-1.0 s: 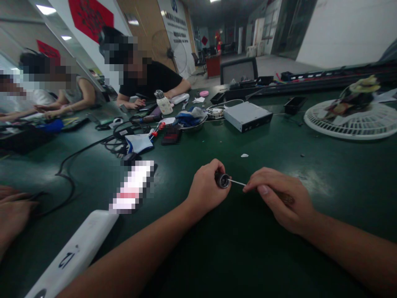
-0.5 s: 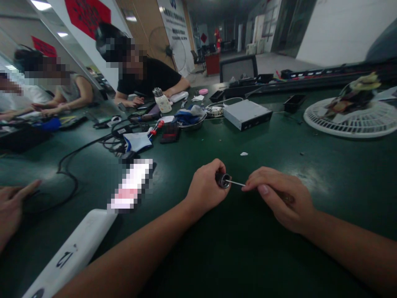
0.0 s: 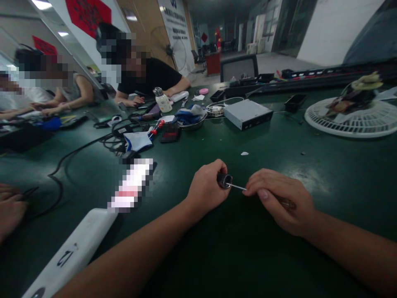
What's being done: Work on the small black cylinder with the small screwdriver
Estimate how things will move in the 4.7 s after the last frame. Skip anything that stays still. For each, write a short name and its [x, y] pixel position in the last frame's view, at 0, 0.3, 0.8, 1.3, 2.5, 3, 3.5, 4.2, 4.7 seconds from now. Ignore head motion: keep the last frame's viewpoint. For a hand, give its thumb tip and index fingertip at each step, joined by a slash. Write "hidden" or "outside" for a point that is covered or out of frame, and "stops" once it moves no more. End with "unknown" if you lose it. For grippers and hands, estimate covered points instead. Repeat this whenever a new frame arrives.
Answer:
small amber-handled screwdriver: [263, 195] [263, 191] [263, 187] [263, 189] [264, 189] [264, 192] [261, 183] stops
right hand: [257, 193]/[246, 198] [258, 188]/[248, 194] [259, 184]/[249, 190] [259, 183]/[249, 191] [260, 181]/[251, 191] [259, 184]/[250, 196] [258, 179]/[248, 188] [256, 173]/[247, 188] [256, 170]/[247, 185]

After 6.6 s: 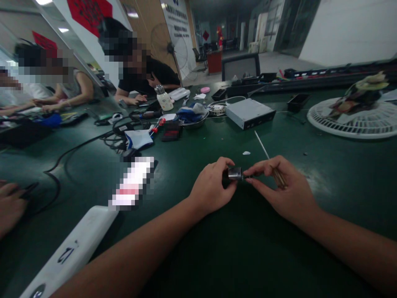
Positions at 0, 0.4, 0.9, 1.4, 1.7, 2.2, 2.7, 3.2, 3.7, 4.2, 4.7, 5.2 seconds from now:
small black cylinder: [233, 174] [239, 177] [239, 179] [241, 178] [241, 178] [241, 180] [244, 183] [244, 184] [241, 181] [239, 180] [240, 183] [223, 168]
small amber-handled screwdriver: [272, 163] [278, 158] [275, 163] [272, 162] [269, 162] [266, 162] [264, 162] [264, 162] [262, 163] [264, 161] [263, 162] [270, 170]
left hand: [234, 182]/[235, 167] [241, 187]/[242, 174] [241, 188]/[242, 175] [242, 186]/[243, 173] [239, 184]/[242, 173] [240, 185]/[241, 176] [241, 187]/[244, 180] [239, 187]/[244, 180] [234, 183]/[239, 178] [239, 186]/[237, 176] [240, 188]/[241, 181] [224, 173]/[227, 163]
right hand: [251, 180]/[266, 176] [254, 179]/[271, 175] [253, 179]/[270, 177] [251, 180]/[265, 176] [248, 185]/[263, 175] [249, 182]/[261, 174] [251, 188]/[259, 174] [252, 189]/[260, 176] [248, 185]/[258, 175] [248, 183]/[259, 174] [246, 187]/[256, 175] [275, 166]/[257, 166]

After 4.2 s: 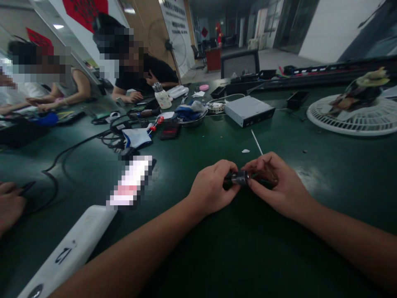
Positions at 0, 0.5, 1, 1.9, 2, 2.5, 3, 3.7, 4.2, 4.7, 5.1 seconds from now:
small black cylinder: [238, 178] [239, 181] [222, 166] [224, 168] [223, 169] [225, 169] [226, 168] [226, 169] [226, 169] [222, 160] [227, 164]
small amber-handled screwdriver: [264, 159] [262, 160] [269, 167] [265, 176] [262, 174] [262, 175] [266, 173] [265, 169] [264, 170] [265, 163] [260, 164]
left hand: [238, 184]/[236, 174] [239, 186]/[240, 179] [223, 171]/[226, 161] [224, 173]/[226, 164] [225, 173]/[227, 164] [225, 173]/[227, 165] [229, 173]/[230, 164] [224, 172]/[231, 164] [225, 171]/[233, 164] [226, 165]/[225, 155] [232, 170]/[231, 158]
right hand: [247, 181]/[258, 172] [245, 185]/[255, 173] [274, 164]/[257, 163] [261, 174]/[248, 177] [261, 174]/[249, 174] [259, 172]/[248, 175] [262, 167]/[250, 174] [262, 164]/[250, 169] [261, 166]/[250, 173] [252, 173]/[250, 172] [245, 185]/[257, 181]

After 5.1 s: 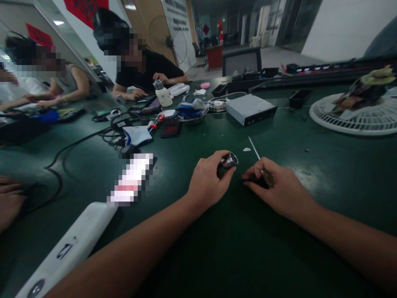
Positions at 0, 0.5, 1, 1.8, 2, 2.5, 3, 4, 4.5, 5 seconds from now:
small black cylinder: [228, 163] [238, 176] [240, 179] [224, 166] [223, 167] [224, 167] [224, 168] [225, 168] [229, 169] [227, 163]
small amber-handled screwdriver: [261, 163] [276, 157] [270, 158] [265, 171] [264, 175] [262, 174] [264, 176] [265, 180] [264, 174] [261, 160]
small dark round cap: [243, 180] [247, 175] hidden hidden hidden hidden hidden hidden hidden [242, 165]
left hand: [233, 169]/[232, 157] [239, 182]/[244, 173] [238, 183]/[246, 176] [224, 171]/[226, 161] [224, 171]/[226, 161] [224, 172]/[226, 162] [224, 171]/[227, 162] [226, 172]/[230, 164] [226, 172]/[232, 165] [229, 168]/[229, 157]
right hand: [246, 184]/[258, 180] [250, 177]/[269, 173] [246, 181]/[259, 169] [260, 173]/[250, 171] [258, 177]/[247, 177] [259, 177]/[247, 174] [259, 176]/[248, 176] [258, 183]/[248, 178] [256, 175]/[249, 176] [255, 176]/[248, 172]

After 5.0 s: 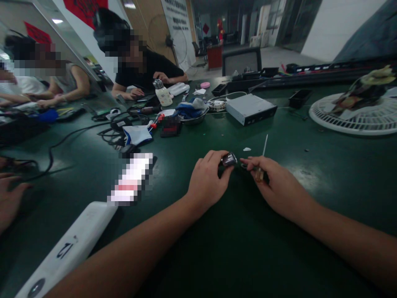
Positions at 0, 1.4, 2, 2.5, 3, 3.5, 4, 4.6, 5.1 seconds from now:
small black cylinder: [228, 162] [239, 175] [241, 176] [224, 164] [226, 166] [227, 166] [229, 166] [225, 159] [237, 175]
small amber-handled screwdriver: [262, 160] [277, 156] [275, 155] [274, 171] [267, 176] [266, 173] [267, 167] [260, 164] [273, 159]
small dark round cap: [243, 164] [248, 173] [248, 176] hidden hidden hidden [251, 180] [244, 179] [246, 175]
left hand: [230, 167]/[230, 156] [240, 180]/[244, 170] [242, 181]/[246, 171] [226, 168]/[227, 159] [226, 170]/[228, 161] [226, 170]/[230, 162] [229, 171]/[231, 162] [229, 165]/[226, 154] [239, 181]/[241, 171]
right hand: [256, 175]/[248, 171] [252, 174]/[269, 171] [253, 175]/[261, 166] [280, 169]/[260, 173] [262, 175]/[251, 179] [263, 165]/[251, 173] [267, 158]/[254, 168] [248, 182]/[250, 177] [250, 176]/[263, 170]

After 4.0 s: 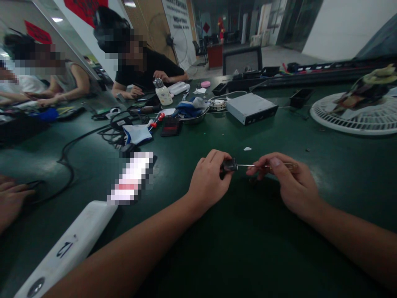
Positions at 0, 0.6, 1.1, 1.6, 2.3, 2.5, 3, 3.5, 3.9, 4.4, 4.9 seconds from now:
small black cylinder: [229, 166] [225, 158] [237, 175] [240, 177] [227, 167] [229, 167] stops
small amber-handled screwdriver: [268, 166] [260, 163] [274, 158] [269, 156] [272, 161] stops
left hand: [229, 170]/[231, 161] [230, 164]/[227, 153] [239, 180]/[241, 171] [241, 181]/[245, 174] [232, 171]/[232, 159] [233, 173]/[235, 160] stops
right hand: [268, 157]/[255, 167] [248, 182]/[250, 177] [251, 175]/[264, 169] [247, 174]/[254, 165] [279, 148]/[261, 160] [275, 149]/[260, 162] [276, 148]/[261, 161] [275, 149]/[261, 162] [274, 149]/[260, 162] [276, 149]/[261, 163] [278, 148]/[262, 162]

